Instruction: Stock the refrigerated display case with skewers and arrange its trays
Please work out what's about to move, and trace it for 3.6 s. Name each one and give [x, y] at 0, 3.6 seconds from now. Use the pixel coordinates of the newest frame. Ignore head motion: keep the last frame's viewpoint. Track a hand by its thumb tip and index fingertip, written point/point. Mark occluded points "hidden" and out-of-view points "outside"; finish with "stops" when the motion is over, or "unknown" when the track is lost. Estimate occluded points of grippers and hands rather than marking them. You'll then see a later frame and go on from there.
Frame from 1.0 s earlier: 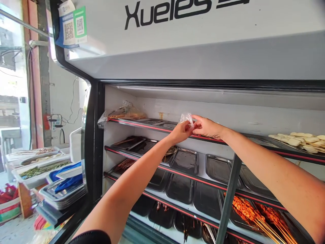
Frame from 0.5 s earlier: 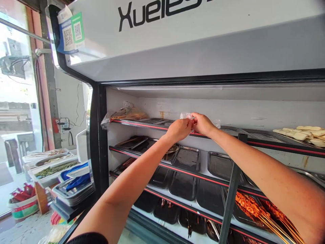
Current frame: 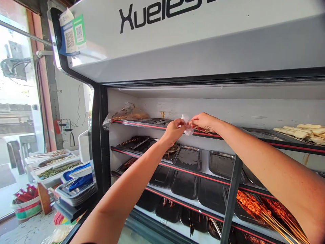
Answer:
thin translucent plastic bag: [187, 125] [188, 116]
bunch of green vegetable skewers: [202, 129] [203, 116]
right hand: [192, 127]/[191, 128] [220, 124]/[228, 121]

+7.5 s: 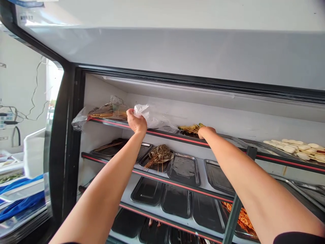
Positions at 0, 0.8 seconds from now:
thin translucent plastic bag: [151, 119] [161, 124]
left hand: [140, 118]/[137, 109] [151, 123]/[152, 123]
right hand: [202, 140]/[201, 137] [200, 131]/[203, 134]

